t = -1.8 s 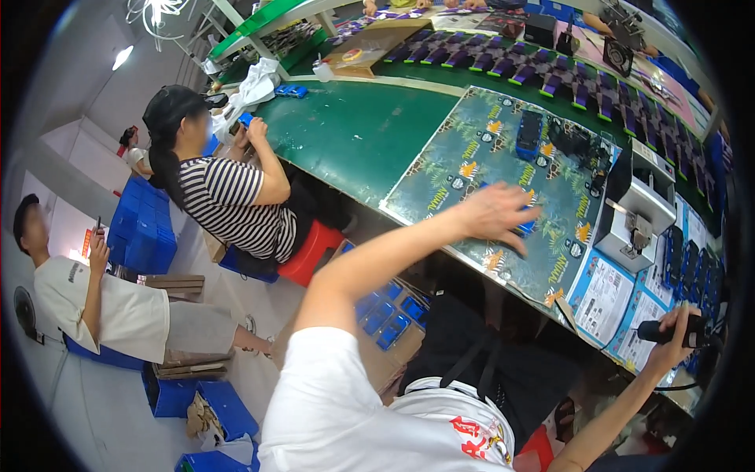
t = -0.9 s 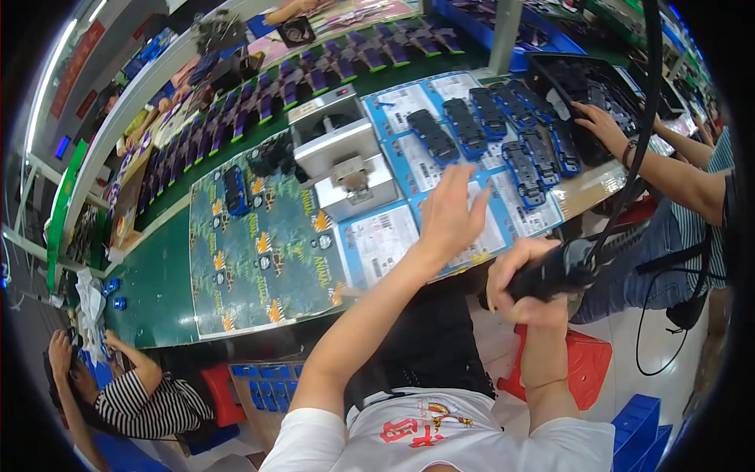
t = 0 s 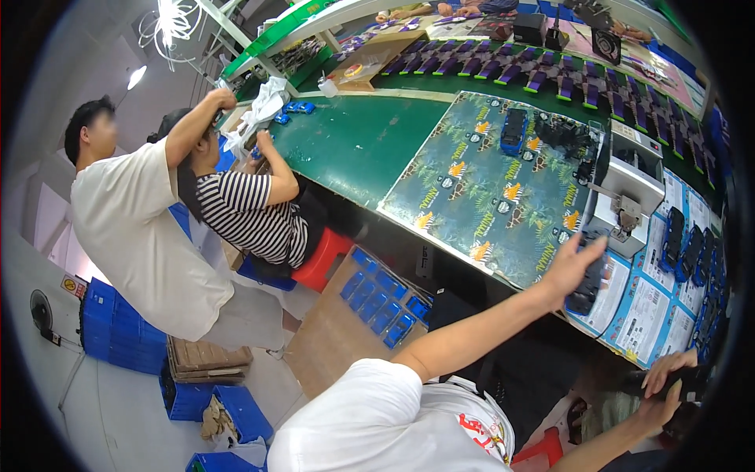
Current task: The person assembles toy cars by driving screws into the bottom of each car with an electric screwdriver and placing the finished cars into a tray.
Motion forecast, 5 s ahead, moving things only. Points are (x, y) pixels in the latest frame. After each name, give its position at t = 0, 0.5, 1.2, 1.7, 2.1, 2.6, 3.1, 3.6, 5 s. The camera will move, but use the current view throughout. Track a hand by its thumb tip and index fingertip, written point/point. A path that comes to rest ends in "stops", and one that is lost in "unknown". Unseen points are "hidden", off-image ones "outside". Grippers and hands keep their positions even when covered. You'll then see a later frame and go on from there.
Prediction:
black electric screwdriver: (675, 385) (688, 295) (672, 180) (671, 246) (647, 240) (643, 258) (690, 264) (679, 206) (643, 301)
blue toy car: (586, 274) (555, 262) (563, 265) (562, 267) (563, 269) (563, 274) (558, 257) (564, 261) (565, 249)
left hand: (606, 239)/(606, 245) (575, 245)/(576, 244) (576, 257)/(578, 249) (577, 259)/(579, 249) (579, 263)/(580, 250) (579, 267)/(580, 252) (562, 238)/(563, 225) (571, 260)/(567, 218) (573, 254)/(566, 217)
right hand: (676, 385)/(676, 367) (709, 286)/(702, 278) (644, 155)/(646, 180) (672, 221)/(660, 219) (613, 216)/(623, 219) (615, 237)/(624, 242) (678, 233)/(676, 228) (648, 173)/(651, 186) (619, 285)/(624, 288)

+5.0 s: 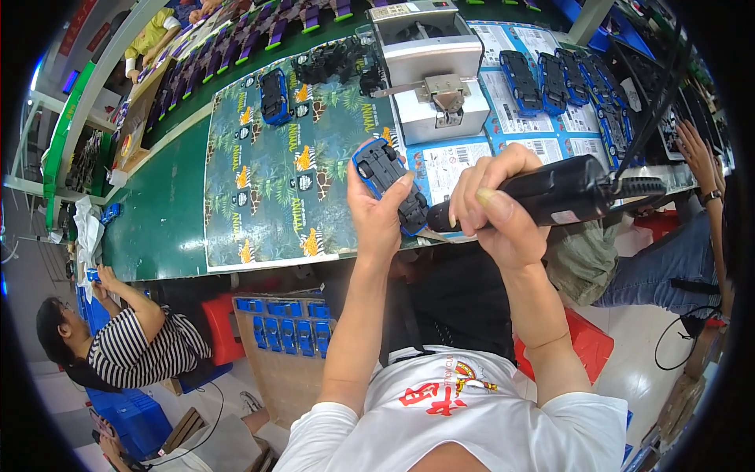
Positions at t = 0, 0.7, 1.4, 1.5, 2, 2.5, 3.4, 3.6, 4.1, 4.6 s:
black electric screwdriver: (531, 198) (513, 218) (541, 191) (550, 175) (554, 150) (554, 155) (543, 135) stops
blue toy car: (393, 186) (399, 190) (391, 187) (355, 162) (253, 189) (210, 189) (355, 211) (356, 207) stops
left hand: (409, 180)/(377, 148) (414, 181)/(387, 155) (408, 177)/(379, 144) (385, 163)/(353, 133) (280, 218)/(248, 166) (231, 204)/(196, 173) (301, 181)/(368, 183) (301, 180)/(363, 180) stops
right hand: (482, 202)/(492, 194) (467, 233)/(487, 224) (529, 202)/(522, 191) (530, 173)/(537, 167) (532, 135)/(534, 135) (537, 141)/(538, 137) (406, 232)/(411, 196) (401, 250)/(393, 215) (411, 247)/(405, 220) (405, 248)/(395, 224)

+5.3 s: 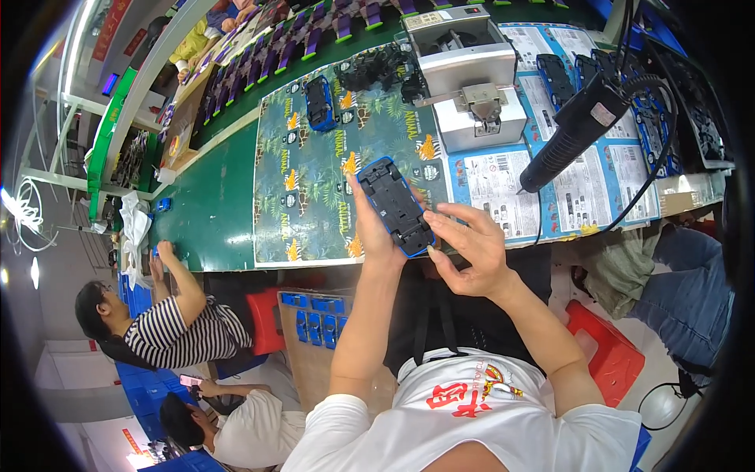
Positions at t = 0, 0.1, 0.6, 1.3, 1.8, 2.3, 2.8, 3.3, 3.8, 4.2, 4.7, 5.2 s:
black electric screwdriver: (574, 130) (574, 130) (574, 130) (574, 130) (574, 130) (574, 130) (574, 130) (574, 130) (574, 130) (564, 121) (635, 185) (670, 189)
blue toy car: (396, 208) (395, 208) (395, 210) (385, 275) (298, 353) (295, 323) (292, 319) (293, 321) (287, 326) stops
blue toy car: (554, 83) (554, 83) (554, 83) (554, 83) (554, 83) (554, 83) (554, 83) (554, 83) (554, 83) (554, 83) (544, 89) (561, 124)
left hand: (347, 181)/(400, 181) (345, 182)/(397, 180) (341, 191)/(396, 185) (340, 251)/(400, 247) (307, 348)/(297, 351) (295, 333)/(288, 326) (297, 327)/(288, 325) (297, 326)/(291, 326) (301, 329)/(295, 326) (357, 285)/(353, 281) (556, 76)/(515, 62) (575, 114)/(555, 95)
right hand: (441, 249)/(434, 224) (439, 249)/(433, 224) (438, 249)/(435, 220) (476, 234)/(472, 205) (477, 227)/(472, 198) (477, 225)/(472, 197) (474, 229)/(469, 201) (476, 226)/(472, 200) (490, 247)/(492, 221) (537, 122)/(545, 108) (632, 181)/(642, 177) (680, 193)/(672, 161)

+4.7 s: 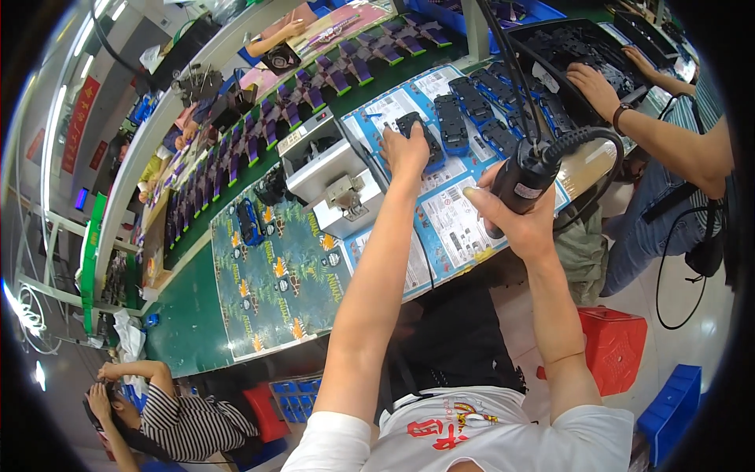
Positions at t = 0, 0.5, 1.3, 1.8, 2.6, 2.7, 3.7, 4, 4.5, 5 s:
black electric screwdriver: (519, 186) (559, 168) (446, 150) (437, 149) (397, 138) (373, 135) (421, 213) (424, 231) (407, 221) (425, 212)
blue toy car: (421, 142) (429, 171) (328, 282) (333, 278) (339, 280) (337, 280) (337, 283) (351, 282) (353, 285) (359, 285)
left hand: (425, 126)/(392, 129) (435, 158)/(419, 148) (342, 262)/(341, 246) (342, 260)/(347, 246) (359, 260)/(356, 249) (359, 260)/(356, 249) (357, 257)/(357, 248) (374, 257)/(371, 246) (375, 253)/(368, 241) (386, 264)/(363, 242)
right hand: (476, 196)/(489, 185) (531, 176)/(521, 150) (338, 191)/(345, 175) (324, 192)/(328, 172) (291, 176)/(308, 180) (278, 177)/(299, 184) (315, 246)/(318, 234) (319, 270)/(337, 255) (326, 267)/(345, 245) (364, 254)/(371, 234)

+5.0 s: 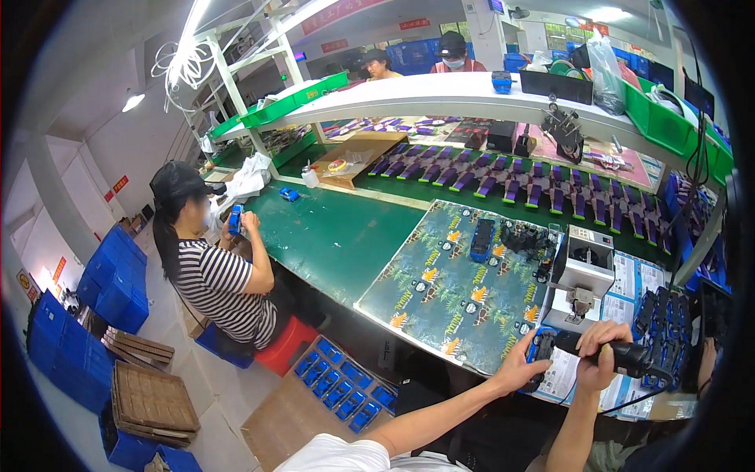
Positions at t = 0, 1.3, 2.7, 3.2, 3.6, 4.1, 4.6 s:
black electric screwdriver: (605, 352) (621, 318) (584, 353) (620, 365) (627, 354) (637, 410) (634, 424)
blue toy car: (537, 360) (549, 310) (550, 316) (545, 305) (411, 264) (482, 259) (482, 259)
blue toy car: (641, 326) (641, 326) (641, 326) (641, 326) (641, 326) (641, 326) (672, 361)
left hand: (550, 361)/(548, 334) (534, 339)/(531, 320) (533, 333)/(536, 323) (526, 326)/(533, 306) (412, 301)/(414, 260) (607, 382)/(608, 364) (656, 362)/(644, 347)
right hand: (609, 349)/(607, 340) (617, 303)/(610, 310) (555, 358)/(562, 350) (612, 363)/(613, 355) (623, 346)/(622, 344) (612, 423)/(622, 403) (604, 433)/(615, 417)

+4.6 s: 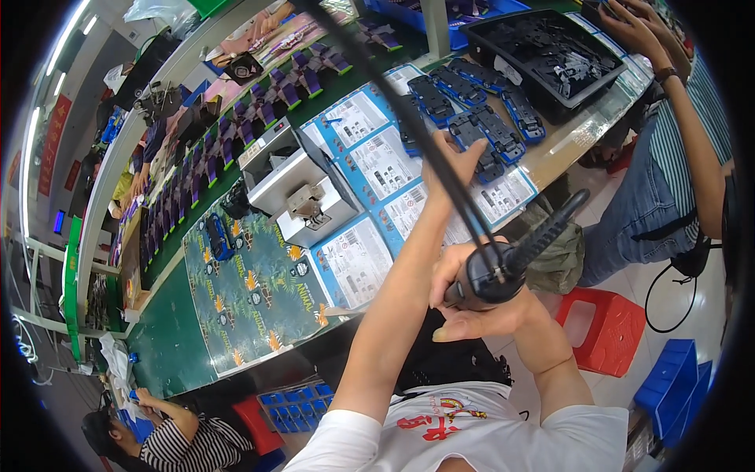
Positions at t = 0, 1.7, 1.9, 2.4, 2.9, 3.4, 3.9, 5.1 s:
black electric screwdriver: (486, 277) (278, 258) (277, 257) (280, 260) (293, 268) (294, 217) (259, 176) (314, 301)
blue toy car: (475, 147) (226, 326) (222, 326) (213, 320) (222, 318) (250, 312) (254, 308) (246, 313)
left hand: (479, 145)/(449, 146) (327, 272)/(325, 264) (327, 272)/(325, 263) (327, 275)/(325, 264) (310, 273)/(306, 259) (303, 275)/(301, 260) (318, 282)/(307, 263) (307, 276)/(306, 264)
right hand: (434, 336)/(439, 296) (260, 252)/(268, 250) (251, 265)/(265, 254) (255, 267)/(268, 256) (253, 290)/(266, 275) (267, 208)/(270, 204) (227, 203)/(250, 204) (282, 335)/(295, 315)

